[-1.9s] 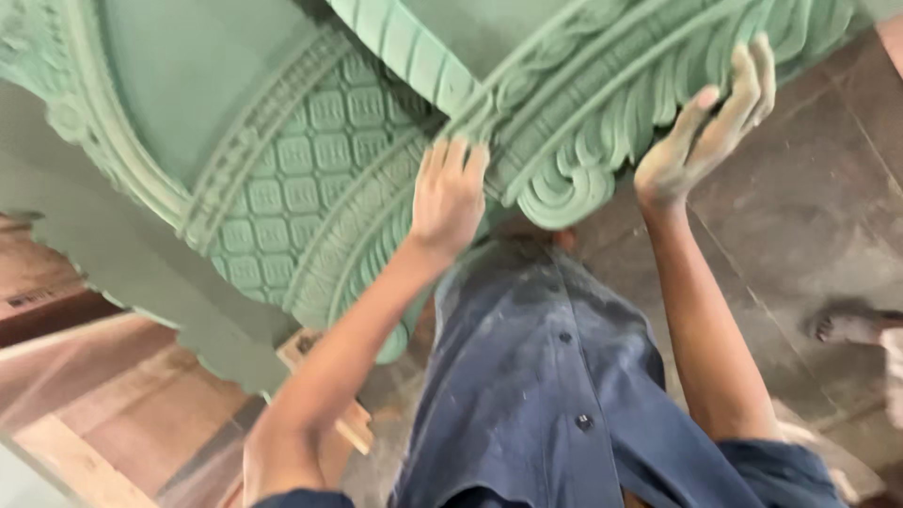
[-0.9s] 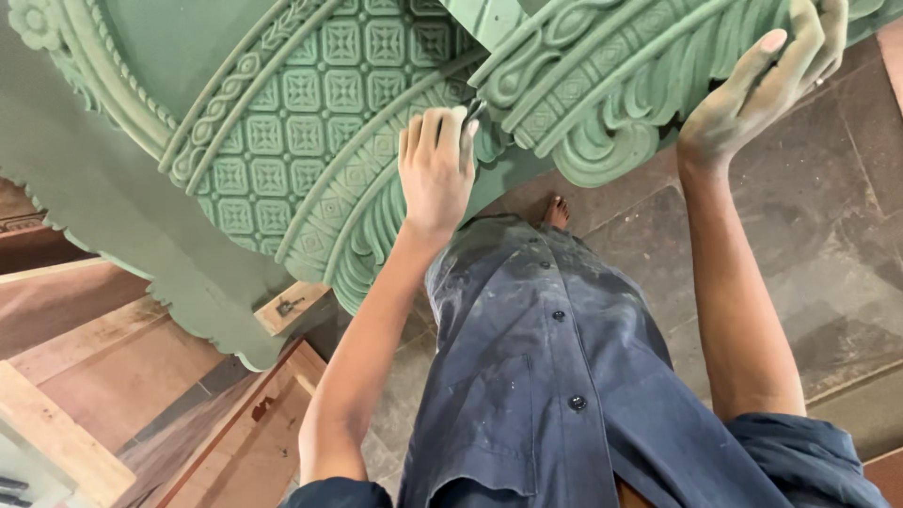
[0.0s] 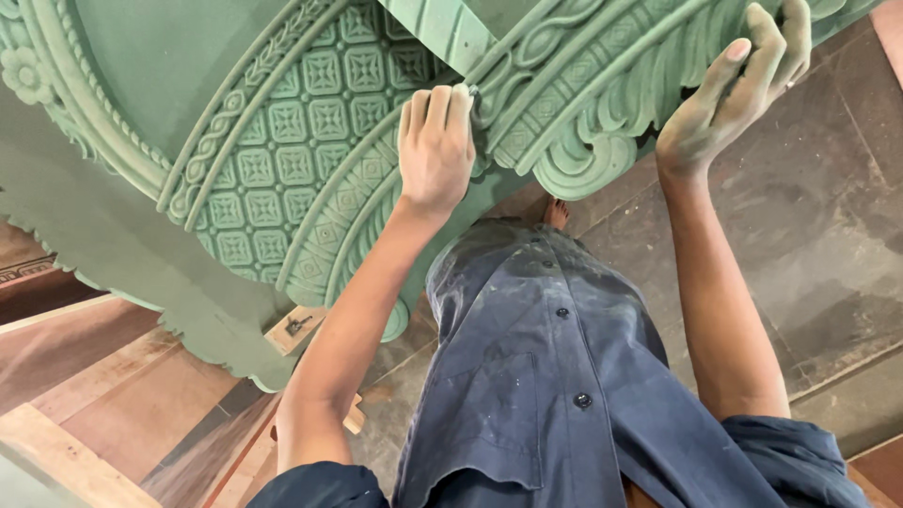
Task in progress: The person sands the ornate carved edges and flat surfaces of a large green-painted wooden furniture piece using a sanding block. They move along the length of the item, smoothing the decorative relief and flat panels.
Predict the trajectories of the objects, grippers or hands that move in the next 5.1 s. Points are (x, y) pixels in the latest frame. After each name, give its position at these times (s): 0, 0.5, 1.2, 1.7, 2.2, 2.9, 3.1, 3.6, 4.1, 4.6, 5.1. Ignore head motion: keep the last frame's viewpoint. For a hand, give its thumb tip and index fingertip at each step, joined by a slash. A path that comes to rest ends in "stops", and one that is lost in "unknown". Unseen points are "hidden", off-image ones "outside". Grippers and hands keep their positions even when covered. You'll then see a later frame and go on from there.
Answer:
small dark folded sandpaper pad: (471, 96) (459, 109) (452, 128) (505, 59) hidden hidden hidden hidden hidden hidden (553, 64)
left hand: (462, 114)/(464, 96) (449, 126)/(454, 94) (438, 147)/(442, 128) (487, 94)/(501, 69) unknown
right hand: (745, 49)/(748, 13) (743, 40)/(749, 8) (733, 52)/(782, 9) (738, 55)/(756, 21) (738, 54)/(744, 28) (747, 49)/(756, 27) (738, 50)/(745, 31) (725, 62)/(747, 33) (738, 28)/outside outside (772, 9)/outside

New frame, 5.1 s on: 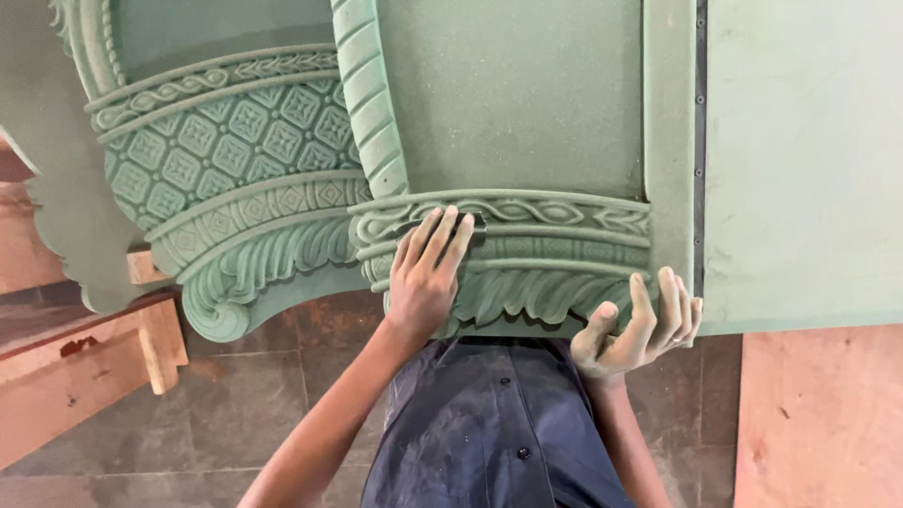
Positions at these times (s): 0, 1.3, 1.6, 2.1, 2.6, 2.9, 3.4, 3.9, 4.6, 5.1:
small dark folded sandpaper pad: (466, 227) (607, 198) (604, 228) (652, 203) (637, 233) (588, 246) (611, 284) (641, 323) (594, 269) (568, 261)
left hand: (449, 254)/(468, 215) (514, 276)/(501, 238) (510, 275)/(495, 242) (520, 280)/(502, 248) (527, 284)/(511, 247) (470, 284)/(442, 234) (454, 302)/(434, 250) (436, 299)/(419, 247) (400, 280)/(400, 244) (381, 274)/(386, 244)
right hand: (612, 306)/(635, 279) (600, 219)/(614, 195) (601, 233)/(598, 213) (636, 215)/(643, 199) (612, 248)/(615, 235) (552, 277)/(573, 230) (514, 287)/(542, 249) (516, 290)/(554, 250) (492, 270)/(508, 226) (471, 272)/(496, 230)

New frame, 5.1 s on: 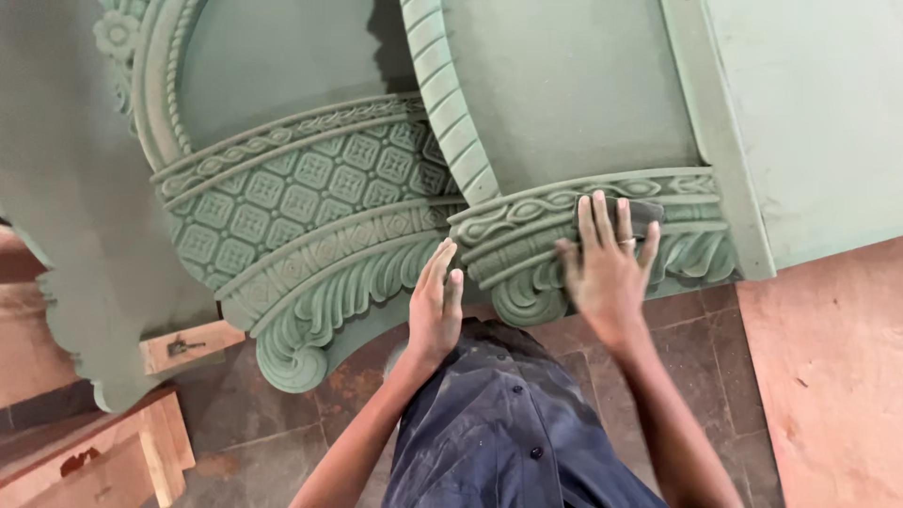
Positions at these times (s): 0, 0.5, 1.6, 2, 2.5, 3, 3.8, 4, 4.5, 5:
small dark folded sandpaper pad: (624, 217) (551, 217) (638, 206) (651, 215) (689, 214) (607, 270) (587, 254) (582, 260) (544, 299) (538, 330)
left hand: (456, 269)/(450, 244) (442, 266)/(436, 238) (496, 304)/(486, 255) (491, 297)/(481, 249) (519, 337)/(519, 279) (520, 346)/(526, 298) (517, 341)/(526, 302) (516, 346)/(526, 308) (508, 341)/(515, 302) (501, 348)/(506, 307)
right hand: (535, 251)/(550, 209) (489, 250)/(502, 201) (556, 248)/(568, 209) (571, 256)/(578, 214) (597, 249)/(626, 208) (557, 280)/(587, 244) (579, 310)/(587, 258) (590, 309)/(590, 253) (555, 341)/(557, 289) (544, 368)/(550, 315)

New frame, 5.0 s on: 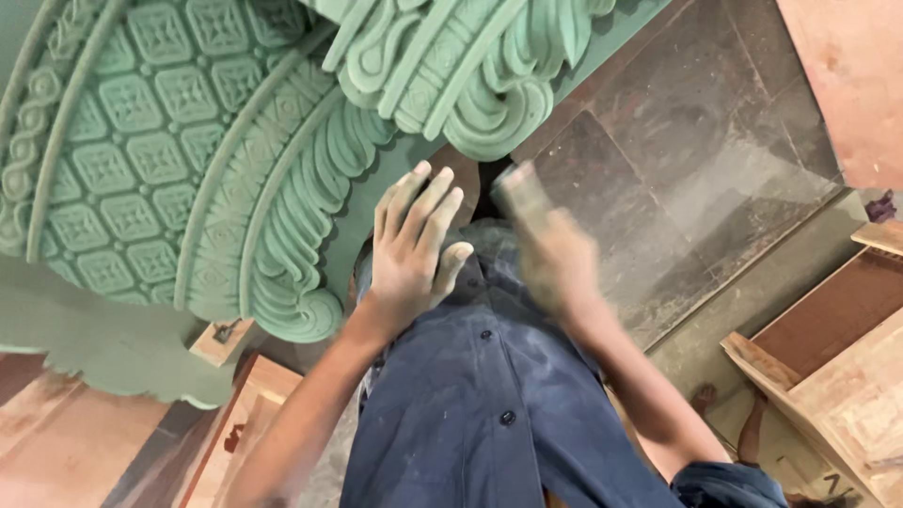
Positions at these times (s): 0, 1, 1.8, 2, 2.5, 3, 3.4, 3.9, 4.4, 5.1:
small dark folded sandpaper pad: (509, 188) (445, 178) (506, 198) (539, 209) (413, 289) (264, 192) (269, 195) (285, 197) (280, 209) (279, 272)
left hand: (475, 240)/(456, 188) (461, 267)/(437, 220) (401, 261)/(357, 235) (392, 255)/(361, 217) (351, 258)/(335, 218) (269, 318)/(261, 296) (264, 320)/(253, 299) (265, 317)/(253, 297) (265, 314)/(258, 294) (281, 278)/(284, 264)
right hand: (536, 225)/(515, 164) (503, 204)/(455, 159) (524, 213)/(500, 188) (532, 230)/(529, 188) (411, 302)/(412, 266) (265, 191)/(275, 186) (271, 191)/(285, 193) (265, 188)/(281, 194) (284, 213)/(292, 207) (300, 284)/(292, 267)

